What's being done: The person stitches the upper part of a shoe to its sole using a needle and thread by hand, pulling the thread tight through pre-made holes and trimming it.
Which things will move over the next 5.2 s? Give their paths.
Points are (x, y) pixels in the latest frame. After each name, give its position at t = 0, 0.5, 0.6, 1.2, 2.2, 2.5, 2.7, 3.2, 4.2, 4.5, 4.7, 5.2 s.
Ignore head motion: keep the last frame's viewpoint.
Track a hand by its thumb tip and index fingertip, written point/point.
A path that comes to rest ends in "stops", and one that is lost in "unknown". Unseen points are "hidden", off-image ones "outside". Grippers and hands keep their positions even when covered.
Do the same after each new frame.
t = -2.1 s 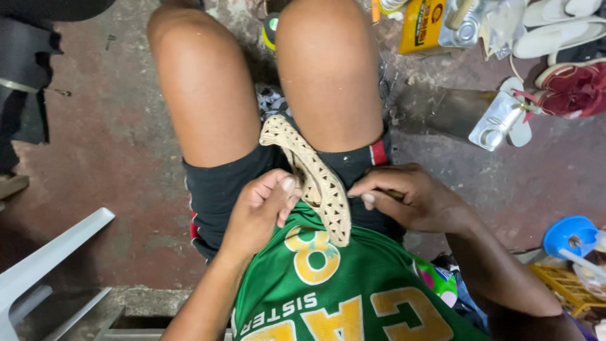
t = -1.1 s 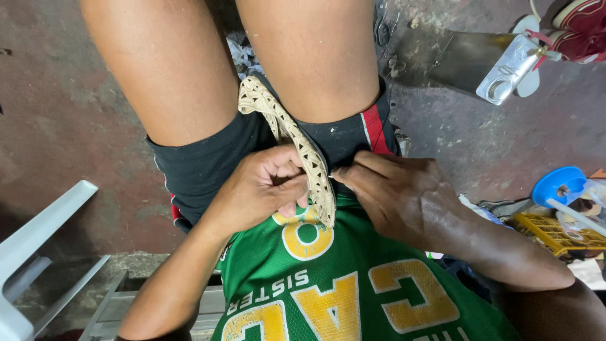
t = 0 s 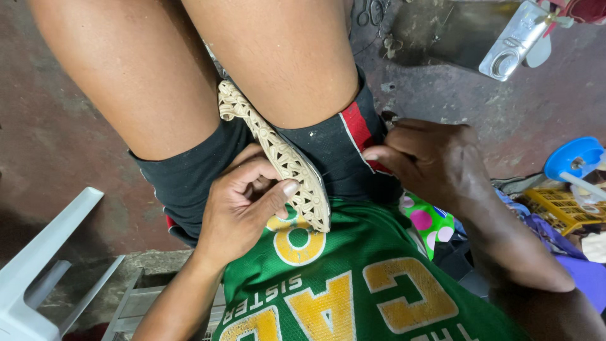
cream cut-out flat shoe with black sole: (280, 156) (266, 139) (266, 139) (274, 149) (264, 138) (266, 132) (265, 132) (291, 157) (276, 137) (279, 134) (280, 134) (275, 138)
stitching awl needle with handle: hidden hidden hidden hidden hidden (336, 193) (340, 191) (351, 187) (354, 184) (353, 179) (354, 181) (351, 189)
black sewing thread: hidden hidden hidden hidden (331, 211) (337, 210) (335, 208) (342, 180) (347, 176) (345, 169) (345, 171) (272, 200)
left hand: (293, 186)/(290, 183) (338, 185)/(333, 171) (334, 180)/(329, 169) (323, 195)/(343, 152) (333, 218)/(335, 123) (338, 216)/(335, 114) (333, 214)/(338, 130) (304, 191)/(305, 178) (188, 170)/(170, 157) (304, 177)/(290, 157) (301, 178)/(296, 170) (301, 185)/(304, 180)
right hand: (365, 154)/(402, 164) (350, 180)/(392, 174) (347, 186)/(386, 177) (386, 186)/(381, 185) (457, 90)/(465, 68) (356, 191)/(347, 158) (342, 190)/(328, 155) (315, 216)/(313, 153) (322, 203)/(319, 150) (323, 199)/(318, 143) (322, 202)/(318, 143) (331, 219)/(326, 146)

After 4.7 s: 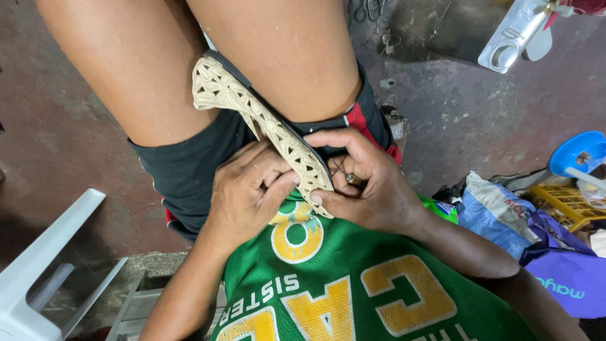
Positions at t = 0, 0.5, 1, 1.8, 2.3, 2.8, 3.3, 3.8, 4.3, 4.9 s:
cream cut-out flat shoe with black sole: (272, 131) (265, 135) (262, 136) (267, 145) (251, 143) (246, 150) (245, 144) (256, 150) (256, 145) (273, 142)
stitching awl needle with handle: (347, 176) (343, 185) (368, 156) (358, 134) (354, 166) (278, 206) (282, 198) (295, 188) (293, 182) (329, 167)
black sewing thread: (339, 167) (264, 198) hidden hidden hidden hidden hidden hidden hidden hidden
left hand: (295, 175)/(289, 166) (294, 182)/(297, 176) (281, 181)/(273, 175) (304, 194)/(264, 197) (287, 194)/(283, 171) (244, 208)/(256, 160) (260, 201)/(262, 170) (284, 203)/(274, 183) (292, 194)/(283, 171) (109, 179)/(94, 182)
right hand: (316, 198)/(311, 139) (324, 216)/(317, 142) (375, 154)/(376, 168) (335, 151)/(348, 165) (365, 145)/(338, 155) (308, 212)/(285, 196) (314, 207)/(288, 190) (327, 196)/(303, 181) (312, 189)/(306, 181) (337, 167)/(330, 162)

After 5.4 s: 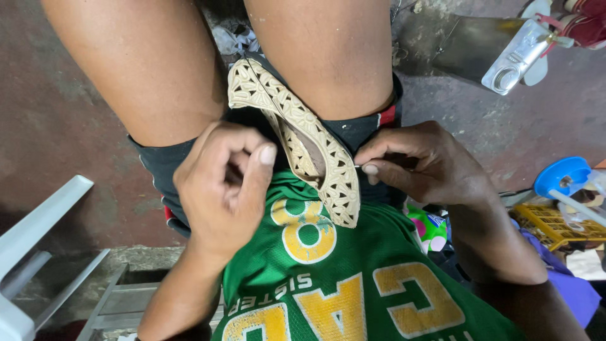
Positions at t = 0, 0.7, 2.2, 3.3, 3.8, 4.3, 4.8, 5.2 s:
cream cut-out flat shoe with black sole: (303, 138) (316, 136) (323, 135) (300, 140) (305, 145) (300, 148) (296, 120) (303, 121)
stitching awl needle with handle: (362, 166) (373, 165) (378, 162) (338, 169) hidden hidden hidden (382, 189)
black sewing thread: (263, 90) (283, 74) (331, 170) hidden hidden hidden hidden hidden
left hand: (279, 145)/(266, 145) (283, 111)/(287, 86) (319, 176)/(318, 164) (311, 176)/(317, 171) (314, 180)/(325, 175) (309, 181)/(307, 175) (359, 208)/(348, 166) (335, 180)/(347, 151)
right hand: (369, 171)/(362, 167) (382, 166)/(374, 162) (390, 167)/(378, 160) (366, 184)/(347, 165) (345, 187)/(374, 183) (360, 179)/(407, 173) (375, 182)/(423, 178) (350, 210)/(349, 177)

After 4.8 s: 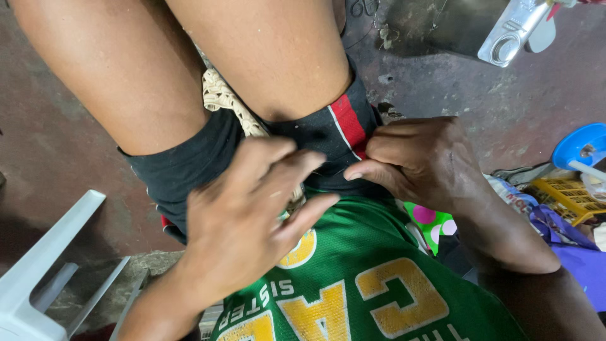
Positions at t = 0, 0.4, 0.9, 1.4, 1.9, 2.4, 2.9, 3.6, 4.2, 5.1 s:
cream cut-out flat shoe with black sole: (248, 123) (257, 123) (245, 127) (244, 118) (239, 119) (273, 162) (259, 155) (264, 136) (256, 141) (266, 142)
stitching awl needle with handle: hidden (358, 181) (365, 164) (345, 176) (329, 186) (330, 178) (331, 171) (329, 167) (326, 171) (358, 146)
black sewing thread: hidden hidden hidden (287, 170) (464, 233) (452, 229) (400, 198) (220, 172) (441, 212) (394, 112)
left hand: (326, 203)/(307, 163) (300, 178)/(305, 147) (317, 213)/(318, 127) (322, 217)/(313, 114) (328, 205)/(312, 93) (235, 173)/(240, 159) (269, 193)/(270, 177) (158, 177)/(136, 180) (276, 180)/(279, 171) (276, 181)/(272, 175)
right hand: (347, 175)/(397, 165) (327, 205)/(324, 172) (321, 183)/(322, 177) outside (354, 184)/(343, 149) (339, 192)/(324, 136) (307, 196)/(291, 141) (304, 192)/(294, 136) (312, 211)/(308, 114) (370, 139)/(364, 149)

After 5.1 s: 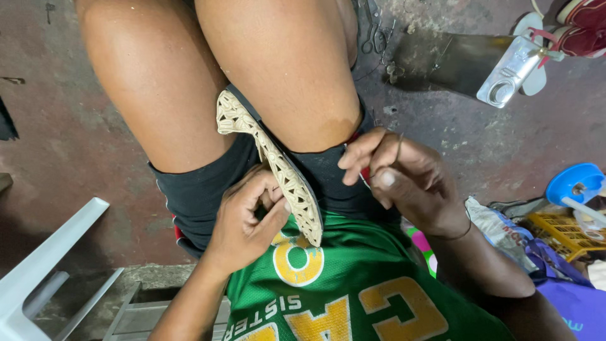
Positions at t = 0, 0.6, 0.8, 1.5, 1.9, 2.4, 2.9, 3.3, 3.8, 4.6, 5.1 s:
cream cut-out flat shoe with black sole: (279, 166) (274, 182) (275, 177) (260, 167) (252, 161) (250, 155) (264, 157) (265, 157) (265, 151) (297, 144) (279, 149)
stitching awl needle with handle: (366, 180) (327, 161) (333, 152) (299, 193) (277, 219) (280, 206) (297, 195) (294, 194) (297, 184) (346, 172) (322, 177)
black sewing thread: (400, 150) (413, 223) (409, 218) (453, 251) (421, 248) (422, 234) (428, 200) (425, 194) (432, 199) (463, 207) (457, 204)
left hand: (286, 202)/(283, 197) (293, 217)/(260, 222) (289, 213)/(255, 220) (258, 207)/(265, 168) (247, 211)/(258, 157) (265, 202)/(266, 168) (289, 208)/(283, 183) (289, 209)/(285, 182) (290, 198)/(286, 178) (307, 182)/(304, 165) (261, 171)/(276, 171)
right hand: (378, 175)/(372, 182) (317, 181)/(325, 194) (313, 173)/(326, 189) (348, 174)/(334, 156) (307, 228)/(284, 214) (313, 217)/(286, 199) (324, 193)/(299, 183) (312, 197)/(296, 187) (313, 185)/(308, 181) (351, 175)/(347, 167) (340, 181)/(326, 171)

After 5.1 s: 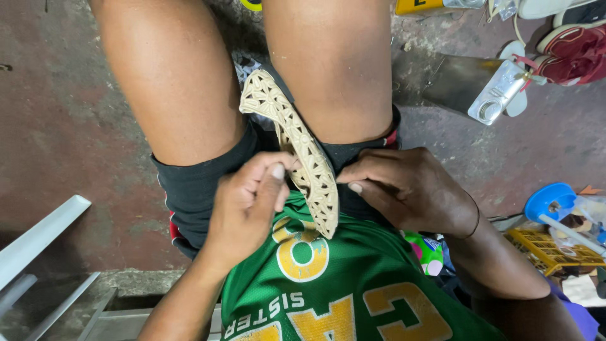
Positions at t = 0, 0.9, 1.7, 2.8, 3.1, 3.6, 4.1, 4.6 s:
cream cut-out flat shoe with black sole: (299, 152) (284, 162) (292, 158) (292, 160) (293, 158) (292, 156) stops
stitching awl needle with handle: (341, 182) (327, 191) (327, 191) (331, 190) (335, 184) (331, 186) (325, 188) (325, 187)
black sewing thread: (476, 214) (456, 235) (468, 234) (474, 212) (475, 201) (471, 226) (455, 232) (455, 233)
left hand: (279, 173)/(293, 174) (295, 199)/(299, 196) (298, 195)/(299, 194) (258, 211)/(254, 206) (259, 184)/(271, 200) (303, 193)/(306, 183) (303, 196)/(304, 190) (292, 194)/(288, 187)
right hand: (358, 186)/(345, 176) (341, 201)/(347, 196) (351, 204)/(334, 183) (354, 194)/(336, 182) (357, 188)/(340, 180) (358, 194)/(340, 180) (347, 196)/(330, 185) (353, 198)/(339, 187)

